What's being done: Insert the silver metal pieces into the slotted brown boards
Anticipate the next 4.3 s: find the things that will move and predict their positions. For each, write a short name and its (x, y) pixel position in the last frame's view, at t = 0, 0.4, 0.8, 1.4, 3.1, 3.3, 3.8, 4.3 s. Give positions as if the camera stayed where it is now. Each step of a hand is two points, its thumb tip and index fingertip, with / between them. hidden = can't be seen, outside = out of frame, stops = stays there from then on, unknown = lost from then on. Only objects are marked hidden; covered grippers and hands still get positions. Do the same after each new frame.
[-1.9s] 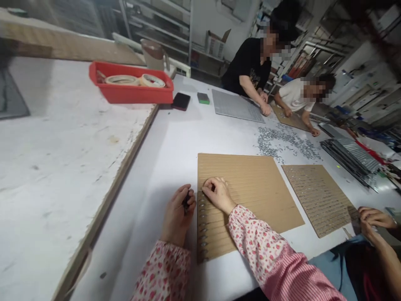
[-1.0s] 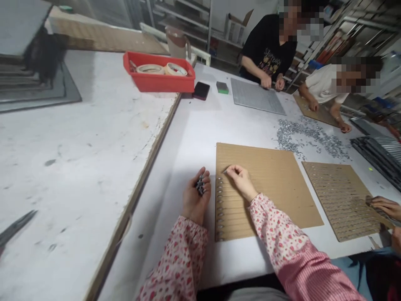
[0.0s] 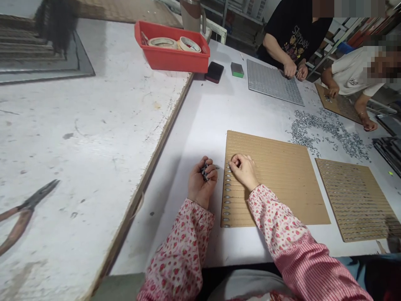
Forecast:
handful of silver metal pieces: (204, 172) (204, 173) (201, 169) (209, 171) (229, 179) (226, 173) (219, 171) (220, 170)
left hand: (207, 162)/(204, 160) (206, 161)/(204, 157) (201, 160)/(200, 155) (210, 162)/(211, 157) (235, 164)/(229, 169) (231, 160)/(231, 163) (223, 160)/(225, 159) (222, 161)/(225, 158)
right hand: (231, 163)/(232, 165) (229, 169)/(232, 169) (216, 165)/(217, 166) (229, 157)/(230, 160) (232, 162)/(229, 163) (237, 160)/(236, 162) (234, 158)/(234, 163) (235, 161)/(235, 164)

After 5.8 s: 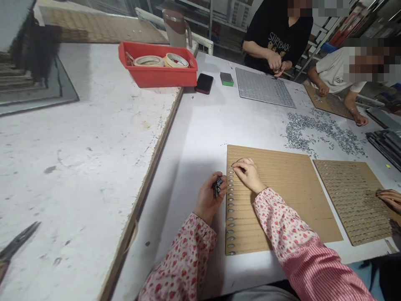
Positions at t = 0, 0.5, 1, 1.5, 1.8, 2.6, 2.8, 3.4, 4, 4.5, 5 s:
left hand: (220, 176)/(221, 174) (220, 176)/(221, 173) (217, 175)/(220, 167) (215, 174)/(217, 165) (212, 173)/(216, 163) (215, 175)/(217, 170) stops
right hand: (234, 168)/(232, 168) (231, 168)/(231, 169) (231, 168)/(232, 169) (230, 166)/(232, 168) (230, 162)/(231, 164) (236, 157)/(235, 159) (232, 163)/(230, 164) (231, 163)/(231, 165) (231, 162)/(231, 165) (230, 163)/(230, 164) (229, 166)/(231, 166)

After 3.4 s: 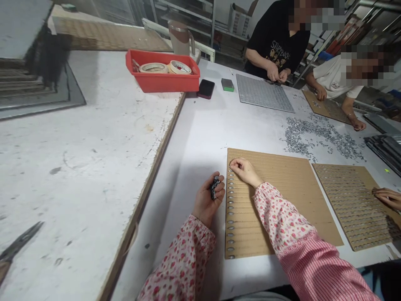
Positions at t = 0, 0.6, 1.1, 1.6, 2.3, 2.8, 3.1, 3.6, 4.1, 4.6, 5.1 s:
left hand: (215, 178)/(217, 175) (215, 177)/(218, 174) (216, 178)/(218, 174) (216, 178)/(218, 175) (216, 177)/(218, 172) (213, 176)/(216, 167) (213, 175)/(216, 165) (213, 176)/(217, 168) (217, 177)/(217, 176) (216, 177)/(218, 173) (214, 176)/(219, 168)
right hand: (231, 166)/(231, 168) (231, 165)/(231, 168) (230, 166)/(231, 167) (229, 169)/(231, 170) (229, 173)/(234, 172) (229, 166)/(231, 168) (220, 181)/(218, 178) (230, 166)/(229, 170) (235, 161)/(234, 162) (231, 163)/(232, 166) (223, 174)/(222, 174)

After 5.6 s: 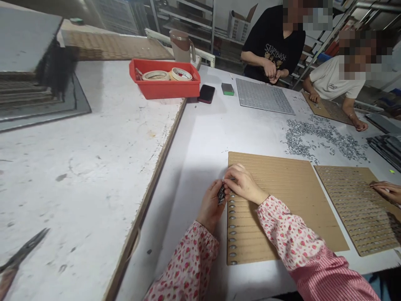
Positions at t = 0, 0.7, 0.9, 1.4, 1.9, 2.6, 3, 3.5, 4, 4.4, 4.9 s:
left hand: (224, 180)/(224, 181) (223, 182)/(220, 182) (223, 181)/(222, 180) (223, 181)/(221, 182) (219, 180)/(219, 179) (208, 179)/(218, 171) stops
right hand: (224, 179)/(226, 181) (234, 163)/(232, 163) (232, 163)/(231, 165) (225, 176)/(226, 176) unknown

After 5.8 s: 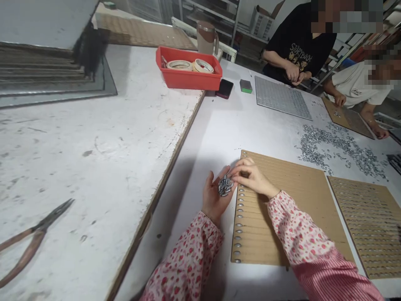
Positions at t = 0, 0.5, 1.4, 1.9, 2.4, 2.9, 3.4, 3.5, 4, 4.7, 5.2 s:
handful of silver metal pieces: (225, 186) (225, 187) (223, 185) (230, 190) (230, 191) (227, 213) outside outside (263, 297) outside outside
left hand: (214, 171)/(228, 167) (215, 170)/(231, 167) (214, 171)/(226, 167) (226, 172)/(239, 172) (233, 178)/(237, 173) (223, 203)/(228, 197) (279, 290)/(276, 286) (284, 296)/(281, 298) (268, 292)/(263, 274) (255, 288)/(256, 285) (257, 289)/(259, 287)
right hand: (233, 174)/(232, 173) (229, 184)/(228, 181) (231, 140)/(229, 139) (234, 181)/(231, 179) (248, 179)/(246, 182) (274, 229)/(271, 230) (286, 283)/(278, 279) (286, 294)/(275, 285) (270, 292)/(265, 291) (252, 257)/(254, 260) (253, 258)/(254, 257)

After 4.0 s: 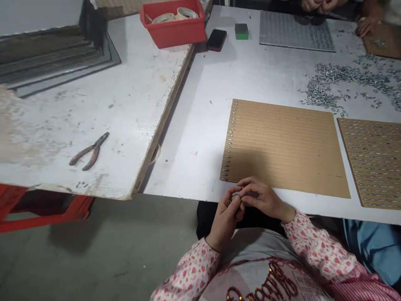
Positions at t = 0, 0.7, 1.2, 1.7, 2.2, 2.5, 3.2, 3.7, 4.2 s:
handful of silver metal pieces: (237, 199) (230, 206) (230, 208) (229, 207) (230, 209) (230, 210) (229, 209) (226, 197) (224, 197)
left hand: (240, 194)/(242, 189) (232, 194)/(235, 195) (233, 194)/(236, 195) (233, 194)/(235, 196) (234, 197)/(237, 199) (234, 197)/(237, 199) (234, 197)/(237, 198) (235, 190)/(235, 191) (233, 189)/(233, 193)
right hand: (243, 197)/(240, 197) (236, 181)/(238, 183) (236, 181)/(238, 182) (237, 182)/(238, 183) (239, 191)/(237, 187) (238, 187)/(239, 187) (235, 179)/(239, 182) (237, 192)/(238, 193) (235, 175)/(234, 177)

